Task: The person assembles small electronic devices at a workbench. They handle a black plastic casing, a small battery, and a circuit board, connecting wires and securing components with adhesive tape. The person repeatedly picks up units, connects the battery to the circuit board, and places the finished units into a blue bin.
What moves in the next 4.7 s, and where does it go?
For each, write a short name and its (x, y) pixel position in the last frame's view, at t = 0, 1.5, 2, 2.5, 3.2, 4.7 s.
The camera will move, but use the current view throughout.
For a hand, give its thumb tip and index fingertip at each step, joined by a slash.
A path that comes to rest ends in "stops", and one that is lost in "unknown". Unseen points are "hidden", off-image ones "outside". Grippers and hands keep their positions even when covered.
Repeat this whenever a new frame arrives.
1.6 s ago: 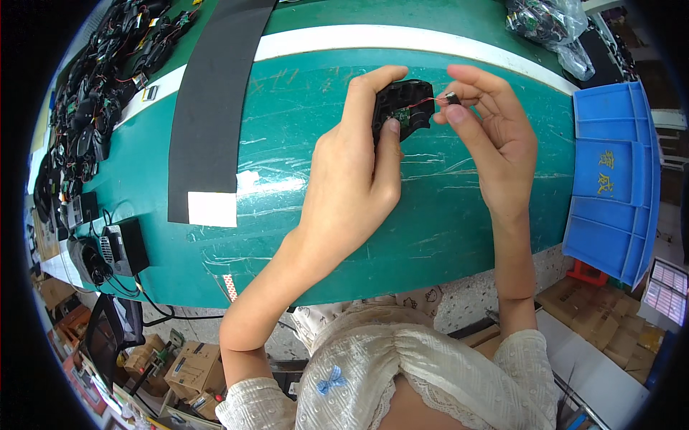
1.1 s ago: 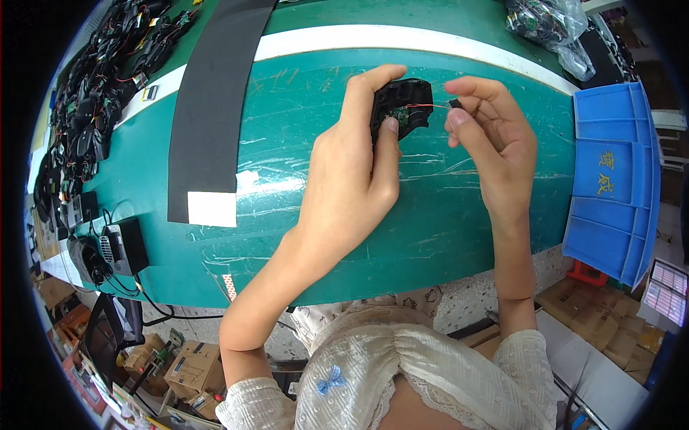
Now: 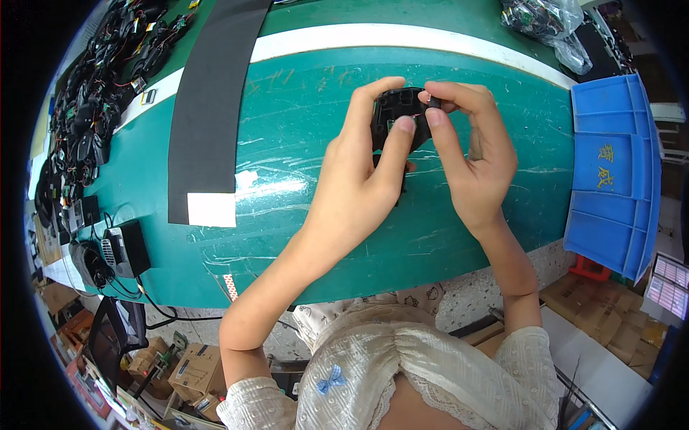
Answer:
black plastic casing with circuit board: (399, 115) (422, 110) (409, 120) (406, 107) (397, 100) (405, 110)
left hand: (399, 120)/(403, 89) (425, 147)/(413, 71) (417, 151)/(398, 79) (422, 142)/(398, 67) (431, 145)/(381, 61) (417, 139)/(416, 87)
right hand: (428, 114)/(431, 90) (449, 98)/(437, 79) (434, 106)/(412, 84) (422, 120)/(424, 86) (419, 148)/(434, 127) (425, 156)/(432, 135)

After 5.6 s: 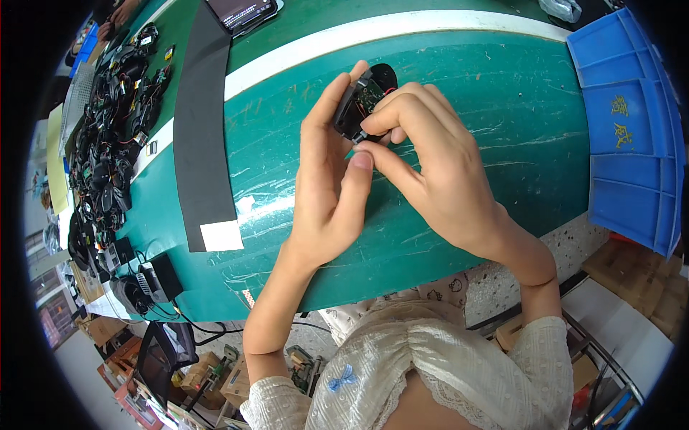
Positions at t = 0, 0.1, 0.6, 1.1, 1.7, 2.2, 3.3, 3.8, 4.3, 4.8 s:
black plastic casing with circuit board: (363, 104) (363, 104) (375, 107) (387, 120) (374, 128) (378, 128) (377, 133) (381, 130) (379, 128) (377, 124)
left hand: (361, 154)/(343, 74) (359, 143)/(342, 76) (343, 130)/(346, 79) (347, 137)/(359, 85) (338, 129)/(318, 113) (351, 136)/(326, 125) (351, 135)/(335, 128) (358, 142)/(358, 109) (360, 147)/(354, 117) (364, 141)/(350, 114)
right hand: (369, 153)/(385, 137) (368, 151)/(383, 137) (376, 118)/(380, 63) (370, 149)/(351, 84) (375, 115)/(352, 89) (387, 125)/(382, 87) (388, 131)/(382, 87) (397, 125)/(379, 96) (392, 116)/(371, 94) (391, 110)/(371, 84)

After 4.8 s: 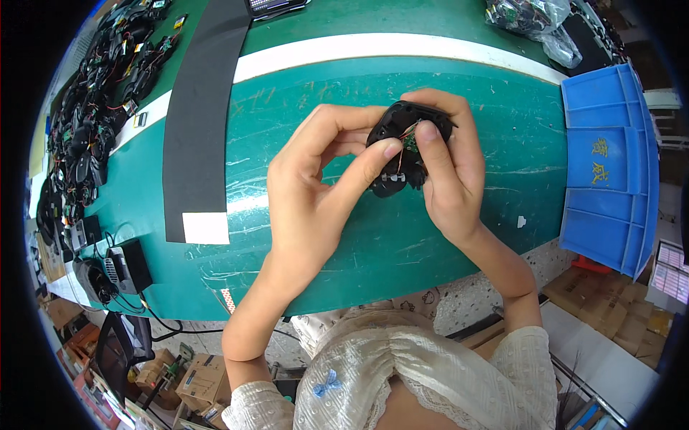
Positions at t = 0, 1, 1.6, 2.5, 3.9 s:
black plastic casing with circuit board: (407, 137) (407, 149) (402, 144) (406, 140) (359, 154)
left hand: (393, 150)/(383, 122) (396, 169)/(380, 151) (388, 146)/(375, 114) (379, 140)/(389, 106) (328, 107)/(381, 119)
right hand: (424, 126)/(408, 98) (408, 148)/(389, 120) (412, 121)/(398, 102) (419, 109)/(387, 102) (369, 160)/(372, 147)

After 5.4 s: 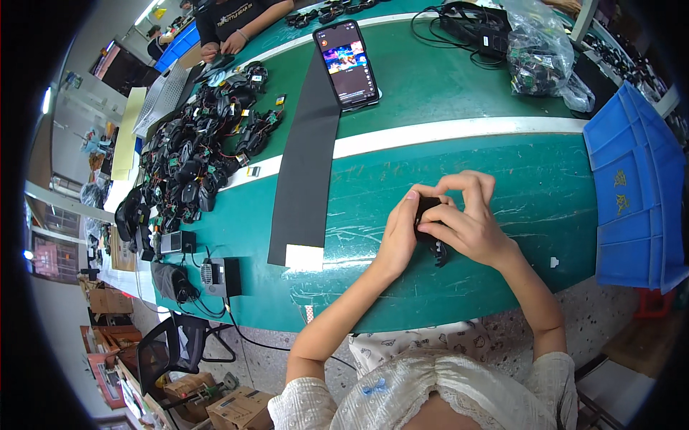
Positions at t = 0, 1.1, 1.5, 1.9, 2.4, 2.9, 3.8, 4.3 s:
black plastic casing with circuit board: (431, 218) (402, 188) (401, 187) (383, 179) (384, 182) (388, 181) (399, 178) (393, 180)
small silver battery with yellow tape: hidden hidden hidden (418, 206) (441, 180) (449, 169) (442, 172) (429, 203)
left hand: (410, 189)/(443, 199) (384, 162)/(403, 165) (378, 157)/(404, 161) (347, 156)/(379, 146) (351, 159)/(383, 150) (354, 158)/(382, 145) (376, 157)/(392, 151) (369, 158)/(385, 152)
right hand: (425, 226)/(430, 220) (375, 67)/(376, 73) (424, 169)/(414, 159) (406, 216)/(399, 195) (436, 186)/(431, 159) (452, 182)/(448, 164) (438, 180)/(431, 163) (414, 217)/(411, 200)

